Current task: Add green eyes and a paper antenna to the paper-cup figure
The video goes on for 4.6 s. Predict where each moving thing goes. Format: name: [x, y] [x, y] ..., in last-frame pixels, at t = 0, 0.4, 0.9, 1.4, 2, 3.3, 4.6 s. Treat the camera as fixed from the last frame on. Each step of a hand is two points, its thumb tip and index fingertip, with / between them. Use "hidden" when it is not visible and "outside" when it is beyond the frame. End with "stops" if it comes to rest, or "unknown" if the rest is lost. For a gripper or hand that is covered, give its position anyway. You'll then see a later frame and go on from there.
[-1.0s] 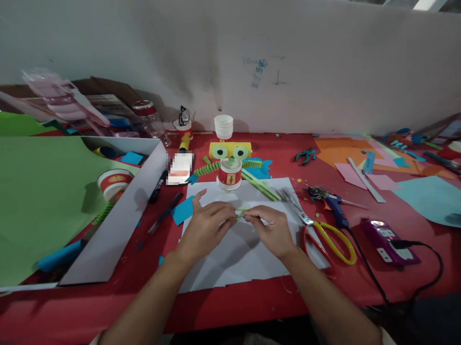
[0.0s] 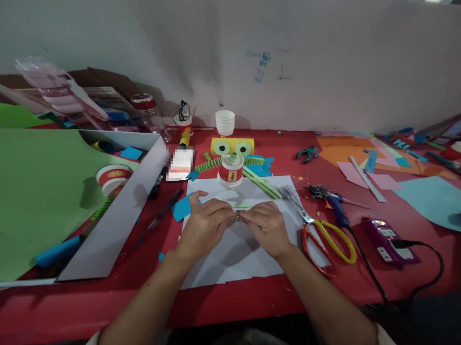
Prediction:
folded light green paper strip: [237, 215] [232, 208] [227, 206] [230, 209] [233, 212] [227, 211] [231, 215]
left hand: [231, 214]/[236, 219] [222, 205]/[220, 209] [233, 215]/[226, 195] [232, 208]/[225, 200] [230, 213]/[228, 201] [229, 210]/[218, 201] [231, 210]/[224, 199]
right hand: [244, 215]/[236, 217] [251, 211]/[242, 210] [253, 212]/[243, 208] [247, 214]/[238, 210] [242, 214]/[235, 212] [230, 213]/[228, 216] [230, 217]/[231, 220]

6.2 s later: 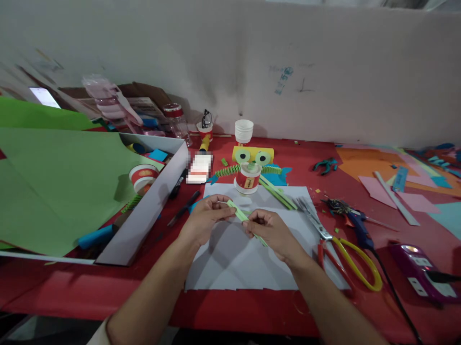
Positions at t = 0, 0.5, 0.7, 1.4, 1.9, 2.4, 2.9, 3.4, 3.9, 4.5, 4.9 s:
folded light green paper strip: [246, 220] [246, 221] [246, 220] [249, 218] [241, 209] [241, 210] [241, 208] [234, 206] stops
left hand: [238, 208]/[231, 201] [233, 205]/[228, 200] [232, 204]/[227, 198] [245, 213]/[242, 213] [242, 209]/[237, 214] [243, 208]/[236, 214] [245, 210]/[239, 211] [239, 207]/[229, 208] [244, 212]/[242, 208] stops
right hand: [243, 223]/[249, 228] [242, 222]/[247, 228] [242, 223]/[247, 228] [244, 219]/[247, 224] [243, 217]/[245, 224] [241, 221]/[248, 226] [243, 221]/[248, 224] [246, 225]/[242, 222] [246, 215]/[243, 211] [246, 217]/[241, 210] [248, 217]/[242, 214]

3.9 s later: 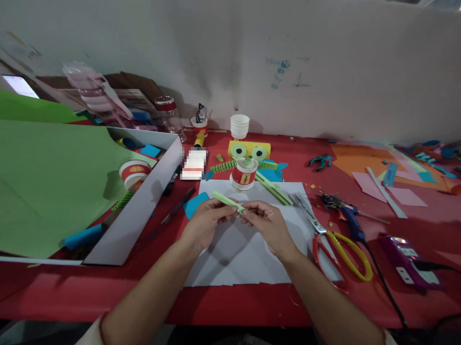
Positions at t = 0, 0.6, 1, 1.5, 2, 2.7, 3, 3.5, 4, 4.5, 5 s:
folded light green paper strip: [230, 202] [229, 202] [230, 204] [232, 205] [229, 203] [230, 205] [232, 206] [232, 207] [242, 213] stops
left hand: [240, 208]/[238, 204] [233, 205]/[233, 202] [234, 207]/[235, 205] [228, 203]/[230, 199] [234, 202]/[227, 198] [234, 200]/[228, 204] [235, 201]/[230, 203] [232, 198]/[227, 201] [236, 213]/[242, 219] [234, 214]/[238, 217] [241, 215]/[239, 219]
right hand: [242, 211]/[239, 207] [243, 214]/[237, 206] [244, 213]/[238, 210] [246, 215]/[233, 211] [242, 211]/[238, 206] [240, 215]/[238, 213] [241, 213]/[240, 216] [241, 215]/[238, 216] [244, 216]/[240, 214] [250, 208]/[257, 205] [247, 206]/[247, 214]

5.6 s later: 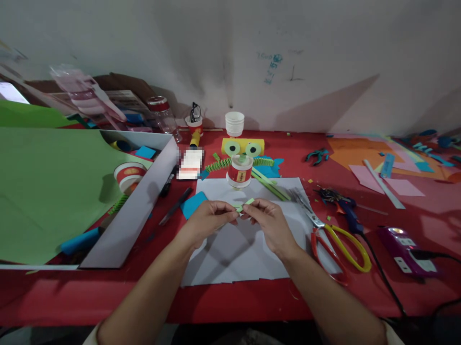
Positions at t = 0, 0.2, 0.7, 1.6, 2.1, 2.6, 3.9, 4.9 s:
folded light green paper strip: [240, 208] [240, 209] [242, 209] [240, 210] [234, 228] [230, 232] [225, 234] [233, 231]
blue hot glue gun: [344, 204] [344, 204] [344, 204] [344, 204] [347, 208] [364, 201] [259, 240] [283, 226]
left hand: [240, 213]/[237, 218] [238, 214]/[235, 218] [231, 225]/[231, 215] [235, 218]/[236, 215] [231, 236]/[234, 225] [210, 243]/[216, 234] [210, 239]/[221, 236] [212, 240]/[221, 237]
right hand: [244, 204]/[247, 211] [248, 200]/[252, 207] [251, 199]/[256, 207] [253, 200]/[255, 204] [343, 217]/[348, 210] [341, 222]/[346, 217] [258, 253]/[258, 253] [278, 238]/[279, 239]

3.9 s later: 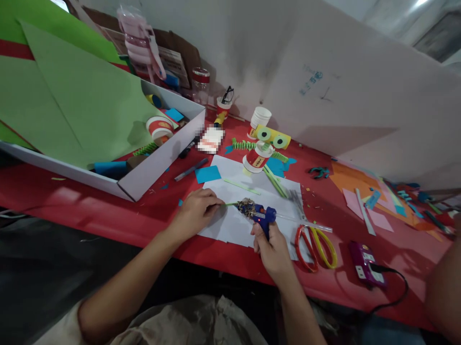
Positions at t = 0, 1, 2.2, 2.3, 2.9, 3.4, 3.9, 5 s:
folded light green paper strip: [230, 204] [238, 203] [265, 193] [265, 194] [254, 193] [249, 190] [245, 189] [236, 202]
blue hot glue gun: [260, 215] [281, 211] [334, 210] [334, 210] [334, 210] [334, 210] [334, 210] [326, 208]
left hand: [217, 204]/[225, 205] [220, 205]/[225, 205] [252, 196]/[252, 199] [250, 198]/[250, 199] [247, 194]/[245, 196] [239, 191]/[240, 193] [238, 181]/[237, 174] [232, 201]/[232, 200]
right hand: [256, 224]/[253, 227] [274, 219]/[273, 222] [253, 195]/[252, 193] [255, 194]/[253, 194] [256, 196]/[257, 193] [286, 191]/[284, 189] [258, 199]/[253, 199] [326, 213]/[329, 219]

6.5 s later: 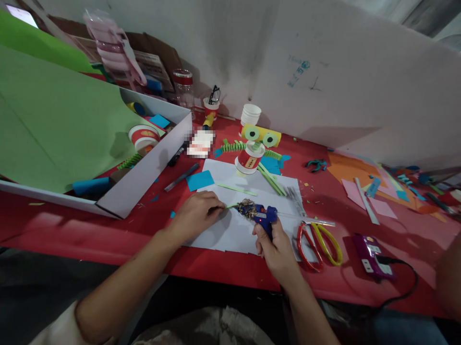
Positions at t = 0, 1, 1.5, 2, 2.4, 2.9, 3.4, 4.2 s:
folded light green paper strip: [228, 208] [233, 206] [251, 201] [259, 194] [252, 196] [255, 193] [244, 189] [240, 194]
blue hot glue gun: [261, 215] [314, 203] [330, 199] stops
left hand: [220, 208]/[226, 209] [221, 207]/[225, 209] [239, 202]/[240, 206] [252, 196]/[250, 200] [246, 197]/[247, 198] [246, 195]/[244, 198] [233, 190]/[235, 194] [220, 186]/[225, 188]
right hand: [258, 226]/[257, 226] [308, 204]/[308, 210] [320, 198]/[322, 197] [250, 197]/[248, 197] [259, 194]/[257, 198] [263, 196]/[262, 193] [297, 188]/[290, 197] [266, 202]/[256, 199]

